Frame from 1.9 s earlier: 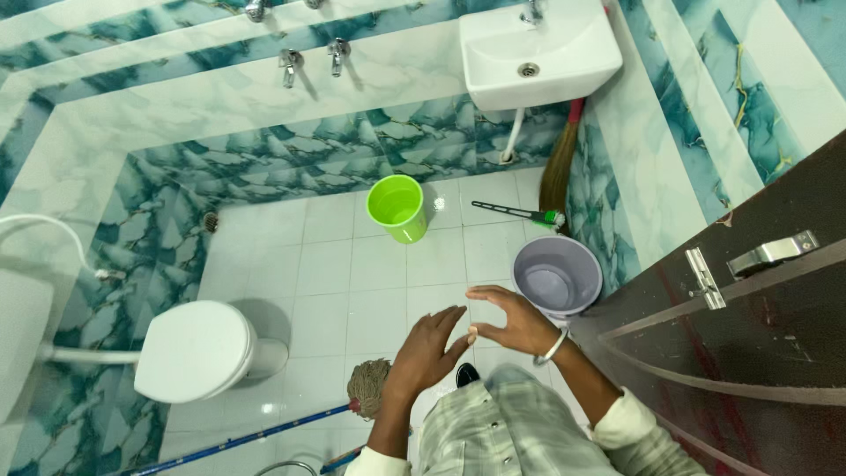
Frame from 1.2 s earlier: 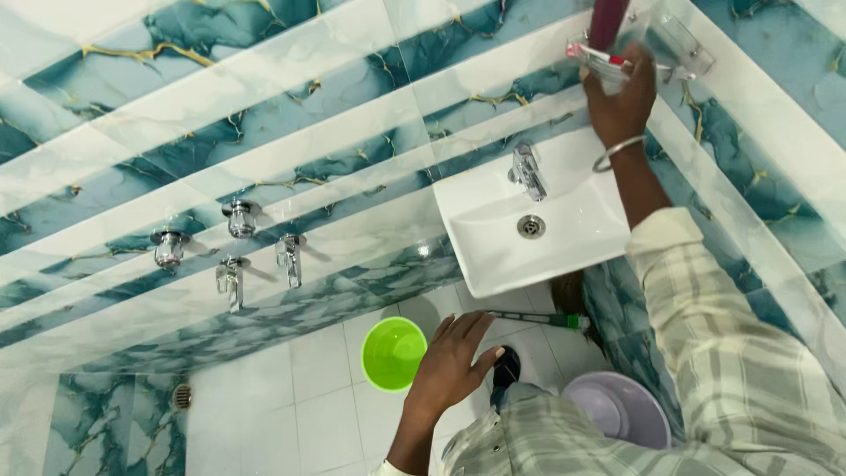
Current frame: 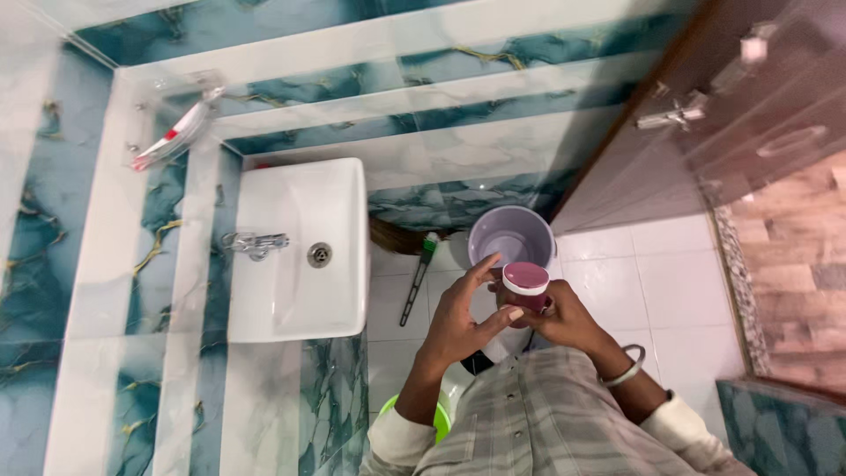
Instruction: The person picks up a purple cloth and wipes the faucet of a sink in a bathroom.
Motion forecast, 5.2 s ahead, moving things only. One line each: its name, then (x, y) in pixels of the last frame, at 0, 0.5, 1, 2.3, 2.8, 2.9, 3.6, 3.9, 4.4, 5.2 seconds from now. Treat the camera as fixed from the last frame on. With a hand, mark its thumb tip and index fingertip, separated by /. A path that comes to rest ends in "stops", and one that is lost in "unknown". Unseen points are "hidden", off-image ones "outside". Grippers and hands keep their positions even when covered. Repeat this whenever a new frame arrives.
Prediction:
maroon plastic bottle with white flip-top cap: (524, 290) outside outside outside outside outside outside outside outside outside
left hand: (517, 313)/(497, 255) outside outside outside outside outside outside outside outside outside
right hand: (511, 307)/(502, 285) (837, 316)/(827, 295) outside outside outside outside outside outside outside outside

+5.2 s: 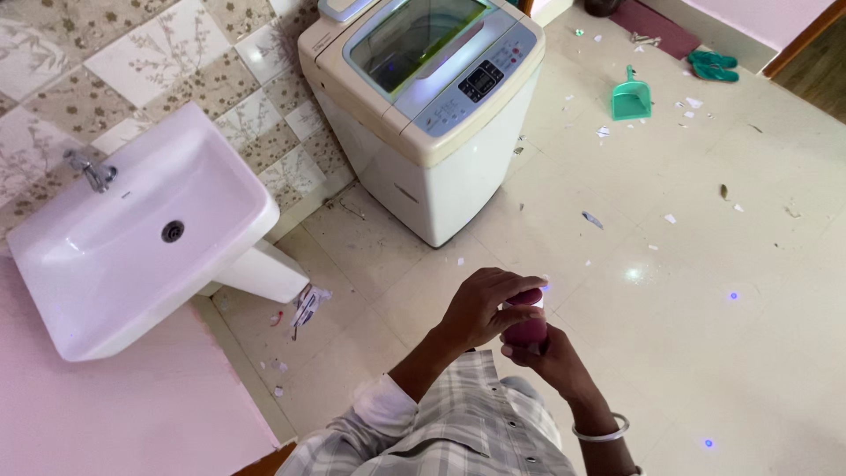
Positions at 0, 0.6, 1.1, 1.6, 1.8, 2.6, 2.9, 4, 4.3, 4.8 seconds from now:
maroon plastic bottle with white flip-top cap: (525, 321) (646, 50) outside outside outside outside outside outside stops
left hand: (539, 318)/(543, 286) (671, 13)/(656, 6) outside outside outside outside outside outside outside outside
right hand: (506, 353)/(511, 343) (631, 89)/(624, 93) outside outside outside outside outside outside outside outside

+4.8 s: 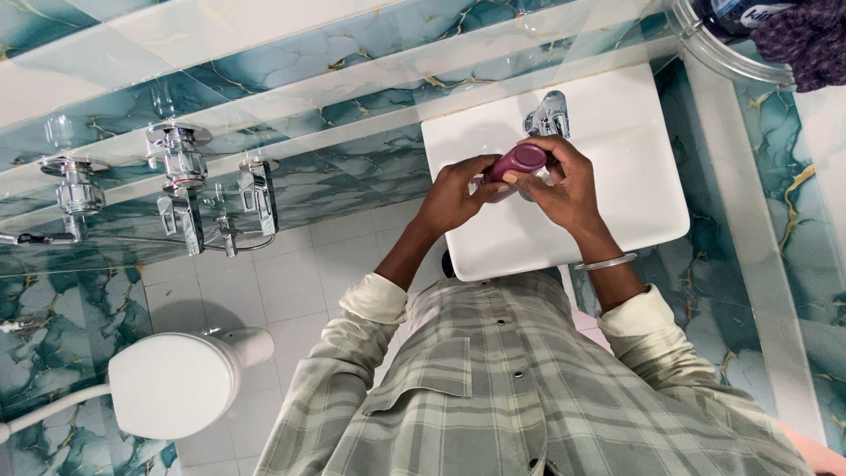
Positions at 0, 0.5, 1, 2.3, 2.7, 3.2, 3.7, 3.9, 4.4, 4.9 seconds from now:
maroon plastic bottle with white flip-top cap: (516, 164) (513, 158) (507, 167) (497, 169) (497, 182) (506, 163) (519, 173) (527, 177) (519, 217) (524, 204)
left hand: (504, 186)/(504, 157) (496, 183)/(496, 151) (499, 179)/(499, 155) (517, 190)/(497, 141) (526, 179)/(503, 169) (543, 177)/(518, 156) (534, 194)/(532, 152) (523, 198)/(516, 143) (489, 192)/(486, 167) (503, 195)/(496, 168)
right hand: (511, 177)/(523, 143) (508, 177)/(521, 140) (509, 177)/(515, 155) (504, 188)/(513, 160) (498, 197)/(503, 170) (501, 198)/(510, 189) (507, 188)/(508, 169) (512, 195)/(521, 169) (522, 228)/(536, 204) (527, 214)/(545, 193)

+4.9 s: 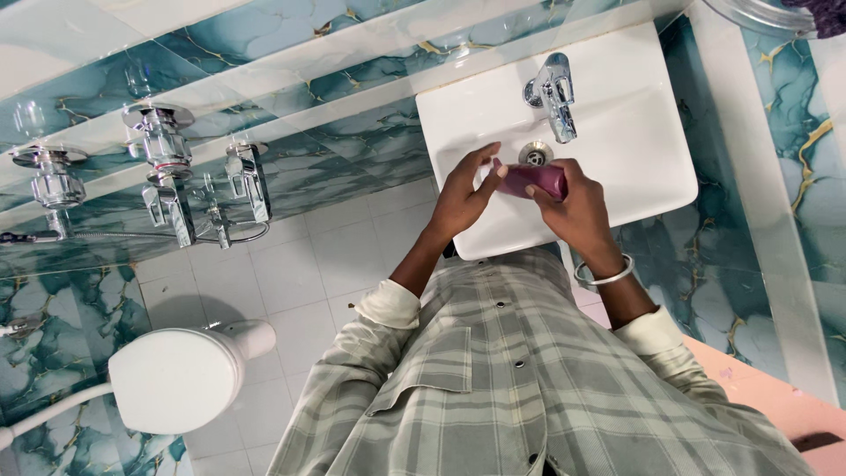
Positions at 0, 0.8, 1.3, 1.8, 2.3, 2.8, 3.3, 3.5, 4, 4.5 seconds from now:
maroon plastic bottle with white flip-top cap: (527, 180) (520, 206) (534, 219) (535, 221) (531, 257) (524, 246) (520, 218) (534, 208) (535, 213) (527, 214)
left hand: (505, 171)/(497, 143) (507, 137)/(535, 171) (542, 170)/(542, 201) (547, 167)/(539, 190) (558, 197)/(539, 220) (529, 169)/(523, 208) (523, 149)/(524, 174) (522, 187)/(543, 149) (503, 206)/(523, 182) (528, 223)/(506, 182)
right hand: (531, 190)/(549, 167) (519, 242)/(516, 212) (513, 243)/(521, 209) (515, 248)/(525, 226) (513, 295)/(512, 266) (500, 279)/(518, 267) (497, 255)/(518, 241) (511, 245)/(537, 224) (532, 242)/(557, 214) (518, 254)/(536, 222)

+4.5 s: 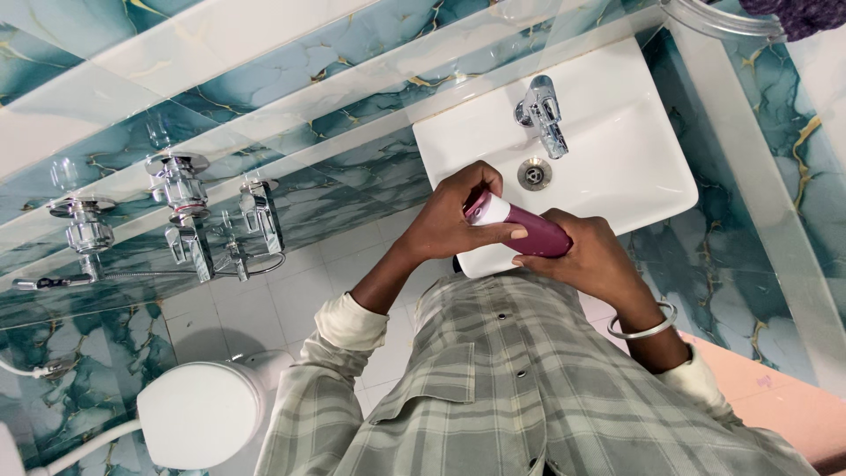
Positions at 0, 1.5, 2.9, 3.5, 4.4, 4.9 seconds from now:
maroon plastic bottle with white flip-top cap: (521, 227) (529, 252) (531, 246) (535, 242) (545, 245) (552, 241)
left hand: (521, 236)/(497, 198) (494, 232)/(514, 236) (503, 228)/(510, 244) (507, 227)/(511, 242) (526, 217)/(520, 240) (531, 209)/(521, 237)
right hand: (516, 266)/(532, 234) (526, 284)/(522, 251) (531, 272)/(527, 239) (540, 267)/(532, 234) (546, 267)/(542, 242) (555, 268)/(549, 244)

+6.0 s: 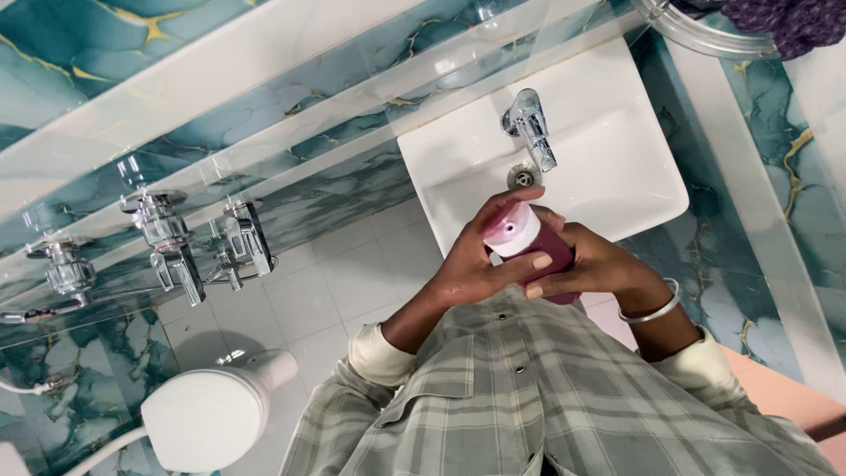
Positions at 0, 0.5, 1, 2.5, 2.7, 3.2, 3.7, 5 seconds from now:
maroon plastic bottle with white flip-top cap: (533, 251) (509, 277) (581, 189) (514, 187) (505, 185) (501, 172) (518, 172) (514, 159)
left hand: (547, 260)/(542, 190) (499, 266)/(531, 256) (542, 222)/(537, 161) (464, 131)/(491, 175) (466, 132)/(494, 173) (467, 122)/(488, 163) (481, 115)/(512, 151) (533, 161)/(543, 156)
right hand: (540, 299)/(523, 267) (539, 283)/(526, 245) (592, 182)/(611, 144) (539, 128)/(498, 174) (537, 121)/(511, 180) (526, 117)/(500, 160) (522, 113)/(503, 164) (592, 86)/(553, 108)

